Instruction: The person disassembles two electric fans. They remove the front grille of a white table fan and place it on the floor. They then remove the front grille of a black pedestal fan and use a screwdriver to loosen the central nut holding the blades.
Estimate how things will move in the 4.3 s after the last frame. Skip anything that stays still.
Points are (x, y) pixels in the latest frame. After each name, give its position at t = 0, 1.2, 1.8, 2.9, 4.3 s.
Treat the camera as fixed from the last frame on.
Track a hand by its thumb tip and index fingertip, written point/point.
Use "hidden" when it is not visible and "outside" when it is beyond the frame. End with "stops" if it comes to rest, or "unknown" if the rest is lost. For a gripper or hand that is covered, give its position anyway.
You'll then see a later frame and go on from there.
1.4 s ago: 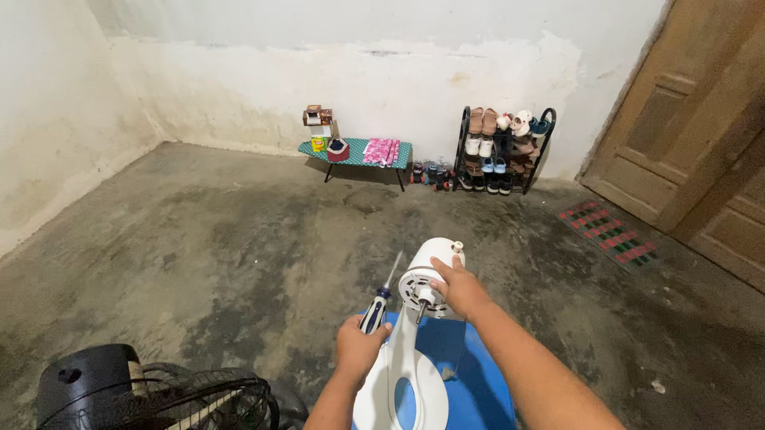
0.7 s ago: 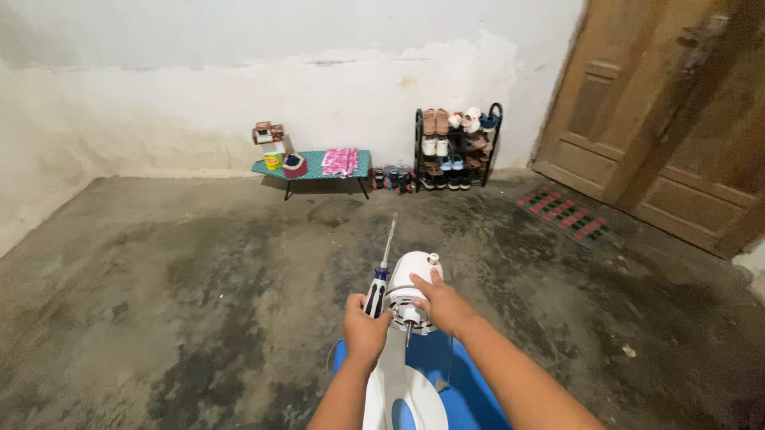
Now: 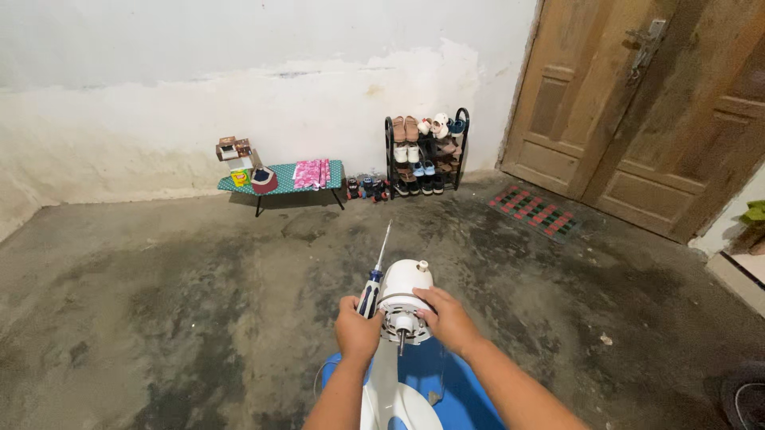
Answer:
screwdriver with blue and white handle: (374, 278) (342, 317) (357, 302) (355, 307) (348, 317)
white table fan body: (394, 340) (391, 345) (393, 356) (394, 361) (384, 364)
left hand: (381, 310)/(360, 306) (356, 352)/(343, 340) (377, 334)/(361, 328) (372, 338)/(361, 336) (366, 351)/(351, 345)
right hand: (419, 312)/(416, 291) (420, 301)/(413, 281) (419, 328)/(412, 305) (421, 358)/(408, 327) (410, 356)/(401, 300)

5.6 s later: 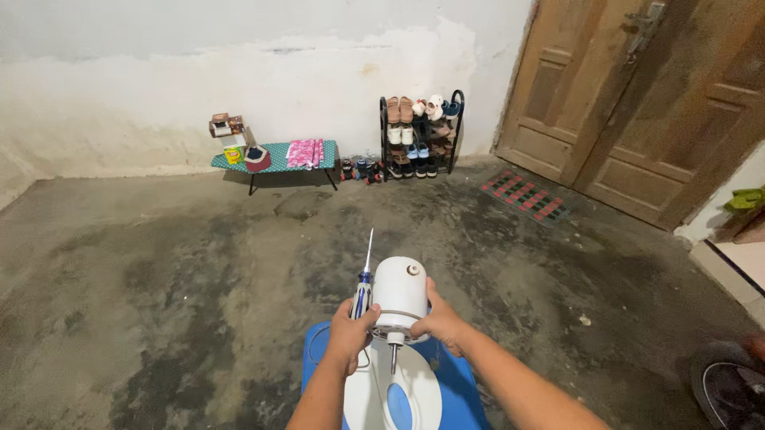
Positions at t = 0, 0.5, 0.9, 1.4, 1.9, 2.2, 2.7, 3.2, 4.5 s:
screwdriver with blue and white handle: (365, 279) (361, 285) (322, 296) (265, 336) (255, 389) (280, 415) outside outside outside
left hand: (378, 307)/(371, 304) (374, 311)/(366, 310) (343, 317)/(332, 322) (295, 357)/(274, 355) (288, 407)/(267, 399) outside/(290, 417) outside outside outside/(312, 428)
right hand: (414, 335)/(429, 281) (403, 329)/(427, 266) (371, 318)/(381, 261) (308, 355)/(306, 301) (303, 418)/(310, 352) outside/(330, 383) outside/(361, 407) outside/(365, 419) outside/(355, 422)

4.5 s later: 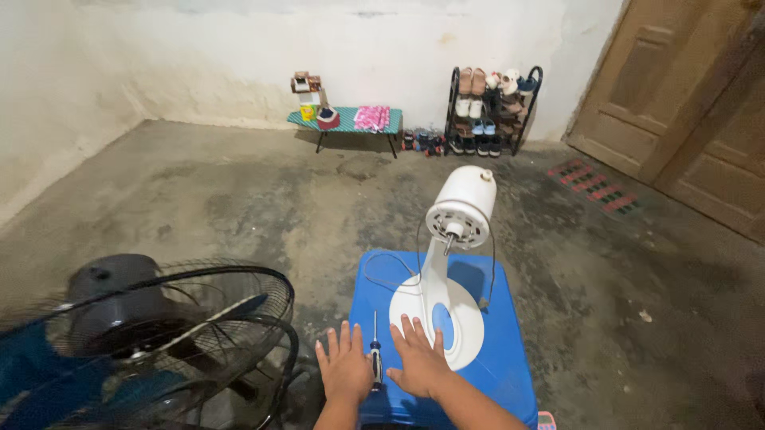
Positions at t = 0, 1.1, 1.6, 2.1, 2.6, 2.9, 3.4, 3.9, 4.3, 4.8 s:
left hand: (369, 357)/(354, 327) (270, 358)/(243, 322) (152, 368)/(116, 332) (41, 373)/(7, 341) (106, 327)/(88, 293) (139, 339)/(97, 292) (148, 348)/(96, 285) (149, 350)/(99, 291) (147, 354)/(97, 292) (87, 366)/(46, 311)
right hand: (390, 377)/(395, 326) (302, 390)/(302, 321) (196, 376)/(191, 317) (159, 316)/(176, 264) (168, 300)/(153, 275) (163, 298)/(161, 277) (157, 301)/(166, 273) (166, 300)/(181, 264) (165, 299)/(147, 266) (103, 368)/(60, 296)

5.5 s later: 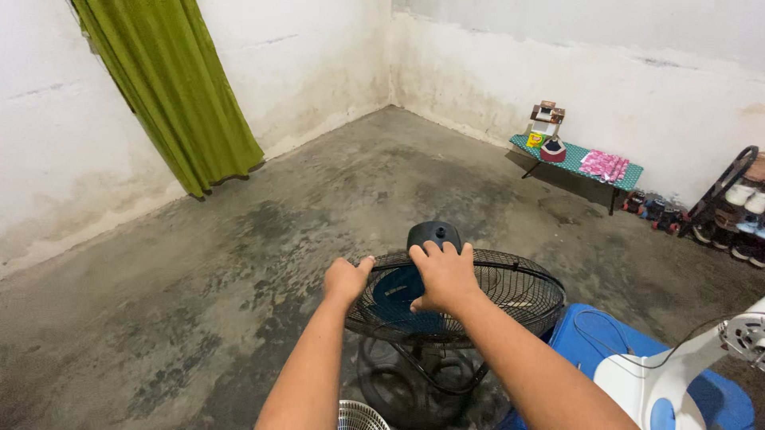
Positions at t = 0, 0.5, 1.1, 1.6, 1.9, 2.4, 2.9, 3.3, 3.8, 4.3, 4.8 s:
left hand: (370, 261)/(349, 270) (369, 262)/(353, 275) (370, 261)/(348, 278) (365, 263)/(350, 277) (365, 263)/(350, 278) (365, 263)/(349, 277) (352, 266)/(347, 279) (353, 255)/(356, 273) (381, 275)/(353, 286) stops

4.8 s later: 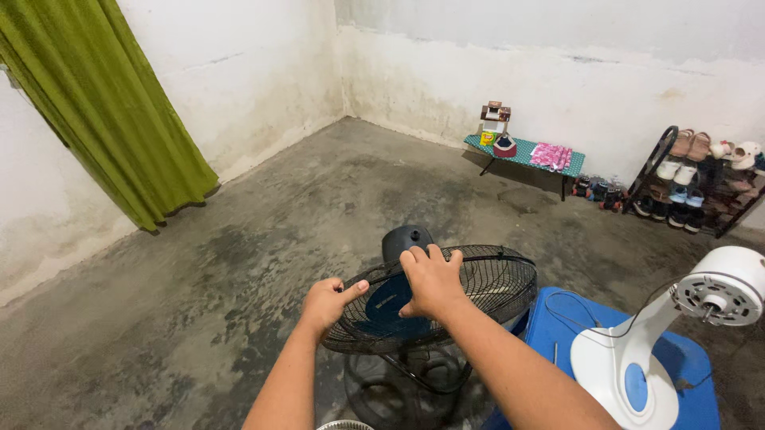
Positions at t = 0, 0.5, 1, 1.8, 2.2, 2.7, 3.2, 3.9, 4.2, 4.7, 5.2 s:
black wire front fan grille: (428, 313) (431, 313) (425, 314) (428, 312) (439, 310) (410, 323) (405, 317) (404, 315) (411, 315) stops
left hand: (367, 286)/(340, 303) (369, 285)/(334, 289) (442, 269)/(430, 245) (483, 304)/(470, 242) (488, 304)/(480, 245) (534, 300)/(529, 241) (516, 304)/(512, 258) (508, 294)/(506, 272) (509, 303)/(509, 273) (511, 304)/(510, 279) (515, 312)/(509, 271)
right hand: (405, 317)/(407, 263) (402, 314)/(404, 261) (414, 305)/(434, 251) (548, 291)/(551, 285) (537, 292)/(535, 290) (529, 293)/(526, 291) (515, 290)/(506, 297) (506, 301)/(513, 313) (516, 299)/(509, 307) (516, 304)/(510, 312) (519, 305)/(516, 317)

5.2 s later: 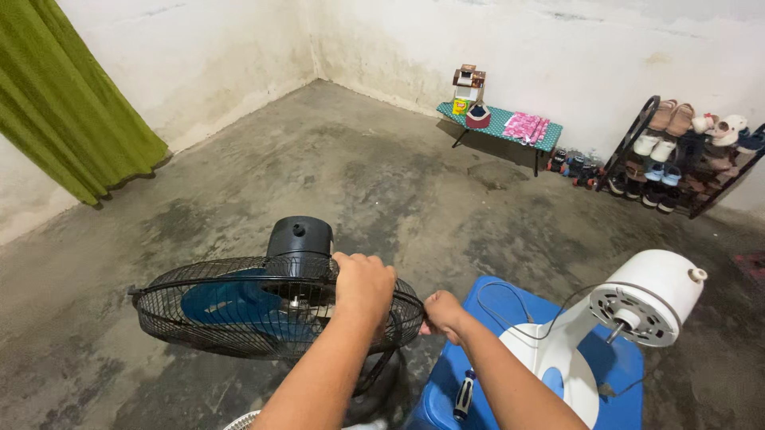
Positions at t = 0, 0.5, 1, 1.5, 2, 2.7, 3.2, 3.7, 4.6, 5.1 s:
black wire front fan grille: (280, 320) (281, 322) (278, 323) (283, 327) (284, 325) (257, 332) (268, 333) (277, 333) (231, 338) (221, 352)
left hand: (373, 326)/(378, 276) (379, 292)/(386, 273) (381, 295)/(385, 275) (367, 312)/(337, 284) (329, 304)/(293, 278) (321, 304)/(292, 293) (270, 304)/(242, 298) (220, 304)/(197, 310) (147, 294)/(143, 299) (150, 304)/(142, 297)
right hand: (426, 302)/(421, 316) (424, 307)/(421, 317) (421, 314)/(416, 320) (426, 309)/(421, 316) (430, 304)/(422, 311) (352, 273)/(358, 294) (364, 271)/(373, 296) (377, 275)/(386, 300) (218, 284)/(255, 305) (237, 302)/(267, 327)

